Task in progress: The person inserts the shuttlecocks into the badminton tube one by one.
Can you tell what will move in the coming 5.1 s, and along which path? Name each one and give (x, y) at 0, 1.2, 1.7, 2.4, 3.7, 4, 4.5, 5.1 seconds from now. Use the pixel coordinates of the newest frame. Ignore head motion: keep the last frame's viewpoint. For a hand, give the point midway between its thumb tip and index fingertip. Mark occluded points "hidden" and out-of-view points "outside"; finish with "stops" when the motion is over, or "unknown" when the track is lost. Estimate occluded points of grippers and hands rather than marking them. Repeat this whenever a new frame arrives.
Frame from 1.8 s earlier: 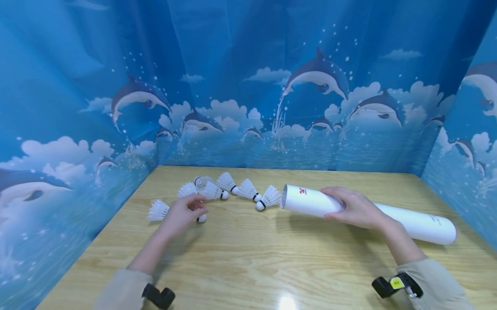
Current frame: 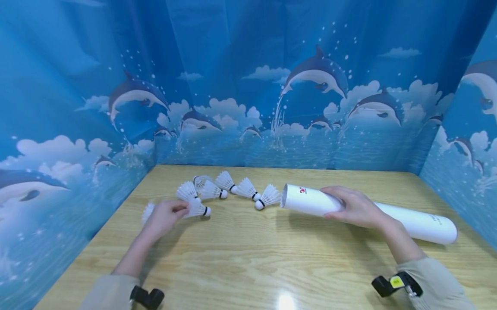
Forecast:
white shuttlecock: (196, 208) (255, 198) (273, 197) (280, 197) (282, 197) (284, 196) hidden hidden
left hand: (187, 208) (247, 199) (266, 198) (276, 198) (282, 200) (284, 201) stops

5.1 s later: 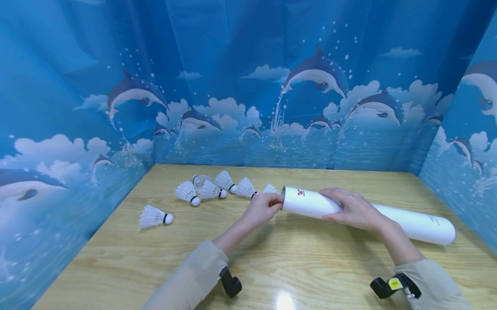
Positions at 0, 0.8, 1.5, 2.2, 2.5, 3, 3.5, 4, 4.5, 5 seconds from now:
white shuttlecock: (155, 217) (155, 217) (155, 217) (155, 217) (155, 217) (159, 214) (179, 211) (209, 206) (233, 201) (247, 196)
left hand: (283, 205) (279, 201) (215, 198) (155, 203) (141, 209) (146, 212) (168, 210) (199, 206) (224, 201) (240, 198)

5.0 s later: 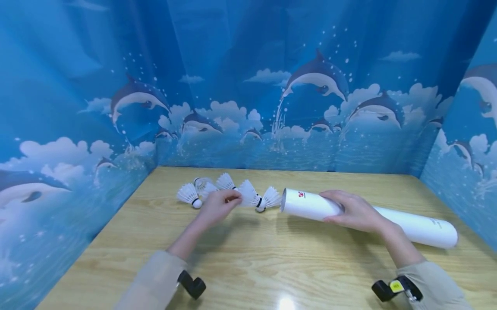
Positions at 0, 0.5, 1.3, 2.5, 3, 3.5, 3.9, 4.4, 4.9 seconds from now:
white shuttlecock: (248, 197) (265, 199) (274, 199) (278, 199) (280, 198) (281, 198) hidden hidden hidden
left hand: (241, 200) (255, 199) (267, 201) (275, 199) (279, 201) (282, 202) (283, 203) (284, 206) (259, 199)

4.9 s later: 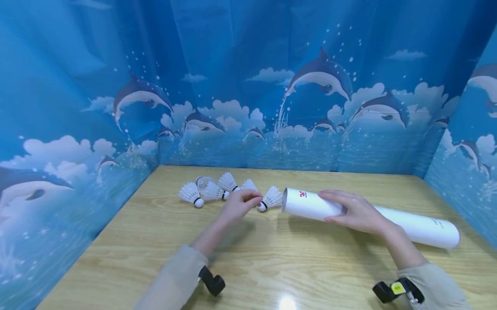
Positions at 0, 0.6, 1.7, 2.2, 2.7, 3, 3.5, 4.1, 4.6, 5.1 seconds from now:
white shuttlecock: (191, 195) (191, 195) (192, 195) (191, 198) (199, 194) (210, 191) (234, 194) (255, 194) (274, 197) (278, 199)
left hand: (261, 199) (208, 190) (182, 190) (181, 194) (188, 192) (200, 189) (223, 192) (246, 193) (266, 195) (275, 198)

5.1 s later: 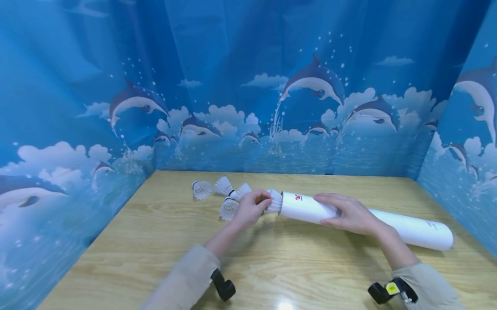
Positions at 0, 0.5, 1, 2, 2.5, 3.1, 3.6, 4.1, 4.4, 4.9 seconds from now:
left hand: (271, 201) (274, 202) (281, 206) (283, 209) (270, 205) (237, 197) (225, 203) stops

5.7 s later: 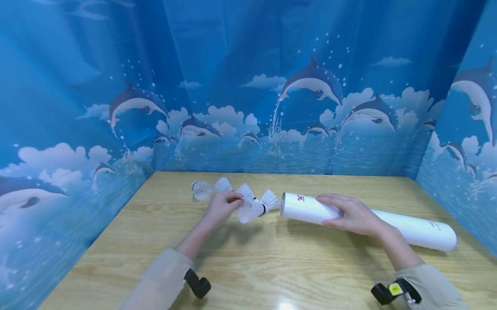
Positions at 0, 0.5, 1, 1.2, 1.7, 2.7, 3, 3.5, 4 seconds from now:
white shuttlecock: (251, 210) (266, 203) (272, 206) (273, 206) (273, 206) (277, 205) (278, 205) (279, 205) hidden
left hand: (243, 200) (256, 196) (267, 198) (268, 199) (268, 199) (274, 203) (278, 203) stops

